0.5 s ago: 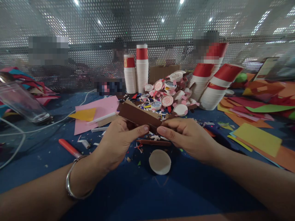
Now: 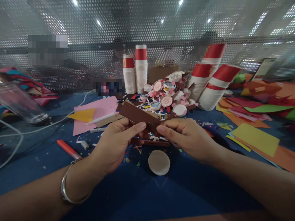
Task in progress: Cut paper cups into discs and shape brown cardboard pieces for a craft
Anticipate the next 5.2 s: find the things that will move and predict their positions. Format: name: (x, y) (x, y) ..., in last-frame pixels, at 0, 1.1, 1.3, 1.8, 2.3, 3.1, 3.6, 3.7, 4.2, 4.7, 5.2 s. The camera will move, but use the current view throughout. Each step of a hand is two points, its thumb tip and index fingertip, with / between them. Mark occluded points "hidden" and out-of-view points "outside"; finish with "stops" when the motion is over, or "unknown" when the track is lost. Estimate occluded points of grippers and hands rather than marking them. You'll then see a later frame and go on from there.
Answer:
small metal scissors: (163, 124) (162, 127) (161, 127) (162, 125) (160, 129) (155, 133) (156, 134) (156, 134) (158, 130) (163, 126) (165, 123)
brown cardboard strip: (139, 120) (145, 128) (149, 130) (151, 132) (161, 147) (170, 158) (172, 159) (172, 159) (169, 154) (134, 131) (137, 134)
brown cardboard strip: hidden hidden hidden hidden hidden hidden hidden hidden hidden (145, 118) (143, 127)
left hand: (150, 122)/(148, 124) (161, 134)/(161, 136) (166, 138)/(165, 145) (155, 127)/(153, 133) (167, 138)/(161, 146) (176, 152)/(163, 158) (174, 147)/(162, 157) (172, 148)/(162, 158) (170, 143)/(159, 151) (137, 118)/(137, 119) (141, 122)/(144, 122)
right hand: (155, 129)/(170, 142) (154, 132)/(162, 145) (153, 132)/(159, 149) (154, 130)/(157, 143) (151, 134)/(159, 149) (150, 140)/(159, 153) (150, 138)/(163, 151) (149, 138)/(163, 150) (149, 137)/(157, 146) (153, 133)/(158, 141) (156, 126)/(161, 131)

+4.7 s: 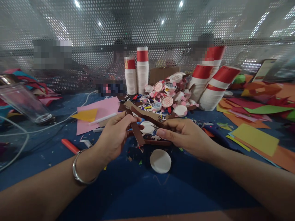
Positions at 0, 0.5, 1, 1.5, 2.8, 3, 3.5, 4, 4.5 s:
small metal scissors: (164, 126) (166, 123) (168, 120) (171, 112) (167, 116) (169, 120) (168, 125) stops
brown cardboard strip: (136, 131) (139, 133) (140, 148) (135, 136) (141, 133) (136, 129) (136, 131) (139, 133) (138, 133)
brown cardboard strip: (147, 118) (145, 127) (161, 140) (171, 135) (159, 141) (155, 137) (156, 139) (160, 144) (160, 144)
left hand: (139, 118)/(139, 119) (143, 122)/(146, 122) (151, 133)/(152, 139) (145, 123)/(141, 132) (164, 131)/(156, 136) (157, 127)/(151, 130) (159, 130)/(151, 136) (163, 132)/(155, 141) (161, 133)/(154, 141)
right hand: (155, 132)/(160, 140) (157, 125)/(162, 130) (156, 130)/(161, 132) (161, 118)/(169, 124) (156, 122)/(165, 135) (162, 113)/(164, 133) (161, 113)/(164, 132) (160, 116)/(166, 134) (161, 114)/(169, 135)

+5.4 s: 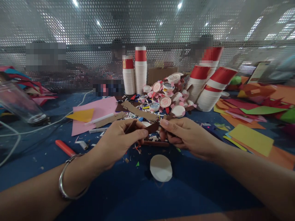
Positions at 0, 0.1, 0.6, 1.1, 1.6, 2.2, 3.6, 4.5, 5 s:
small metal scissors: (165, 127) (164, 127) (164, 127) (163, 124) (168, 117) (167, 128) (161, 131) (161, 132) (161, 127)
brown cardboard strip: (130, 130) (130, 130) (129, 129) (125, 124) (127, 126) (116, 119) (121, 122) (122, 123) (116, 120)
brown cardboard strip: (147, 131) (147, 131) (147, 131) (142, 124) (145, 127) (136, 118) (143, 124) (143, 125) (135, 118)
left hand: (149, 131)/(148, 135) (149, 132)/(147, 136) (150, 131)/(146, 137) (147, 121)/(144, 126) (149, 129)/(146, 125) (139, 117)/(137, 117) (144, 121)/(143, 121) (145, 122)/(145, 121) (137, 116)/(135, 119)
right hand: (158, 119)/(162, 141) (158, 120)/(163, 141) (159, 118)/(165, 140) (153, 133)/(158, 137) (157, 124)/(160, 129) (161, 120)/(159, 138) (154, 135)/(161, 151) (153, 137)/(163, 152) (157, 127)/(164, 144)

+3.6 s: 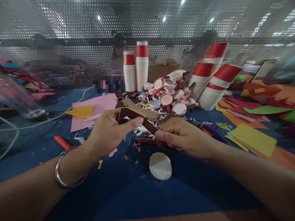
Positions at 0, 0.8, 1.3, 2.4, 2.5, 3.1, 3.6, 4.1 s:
brown cardboard strip: (120, 119) (121, 120) (115, 116) (120, 124) (120, 124) (129, 129) (127, 125) (128, 134)
brown cardboard strip: (143, 121) (143, 122) (134, 115) (140, 121) (140, 121) (145, 124) (143, 125) (147, 127)
left hand: (143, 119)/(143, 118) (144, 119)/(145, 119) (136, 113)/(135, 116) (145, 120)/(142, 123) (145, 120)/(142, 120) (148, 122)/(144, 128) (146, 124)/(139, 115) (152, 137)/(152, 124)
right hand: (153, 133)/(161, 149) (153, 135)/(163, 150) (157, 125)/(163, 142) (161, 115)/(165, 135) (161, 114)/(165, 132) (151, 135)/(158, 138) (156, 123)/(158, 139) (152, 133)/(160, 147)

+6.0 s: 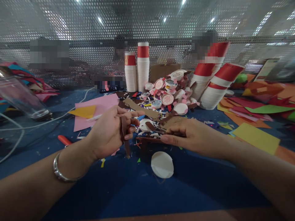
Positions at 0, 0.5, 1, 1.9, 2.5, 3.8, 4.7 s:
small metal scissors: (163, 131) (166, 127) (174, 114) (170, 111) (167, 119) (163, 124) (165, 126)
brown cardboard strip: (125, 135) (143, 139) (156, 138) (155, 125) (153, 126) (139, 120) (140, 119)
left hand: (129, 114)/(142, 113) (148, 139)/(160, 121) (160, 139)/(158, 125) (142, 123)/(150, 120) (156, 124)/(148, 120) (150, 121)/(151, 120) (150, 122)/(150, 123)
right hand: (159, 138)/(174, 145) (149, 137)/(152, 134) (159, 120)/(160, 123) (162, 118)/(163, 130) (154, 133)/(159, 134) (156, 128)/(164, 136) (158, 128)/(162, 135)

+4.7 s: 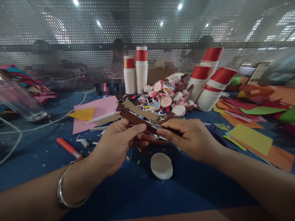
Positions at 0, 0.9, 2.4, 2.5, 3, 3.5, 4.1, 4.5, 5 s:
brown cardboard strip: (140, 122) (141, 125) (145, 134) (146, 133) (147, 133) (147, 131) (148, 133) (150, 133) (153, 132)
left hand: (150, 124)/(150, 125) (151, 128)/(153, 131) (158, 137)/(159, 139) (158, 137)/(160, 139) (155, 134)/(157, 138) (154, 133)/(154, 139) (157, 136)/(157, 141) (159, 137)/(158, 141) (156, 131)/(156, 137)
right hand: (157, 130)/(161, 137) (158, 131)/(168, 141) (157, 134)/(165, 143) (158, 133)/(166, 143) (157, 134)/(169, 143) (157, 134)/(167, 143) stops

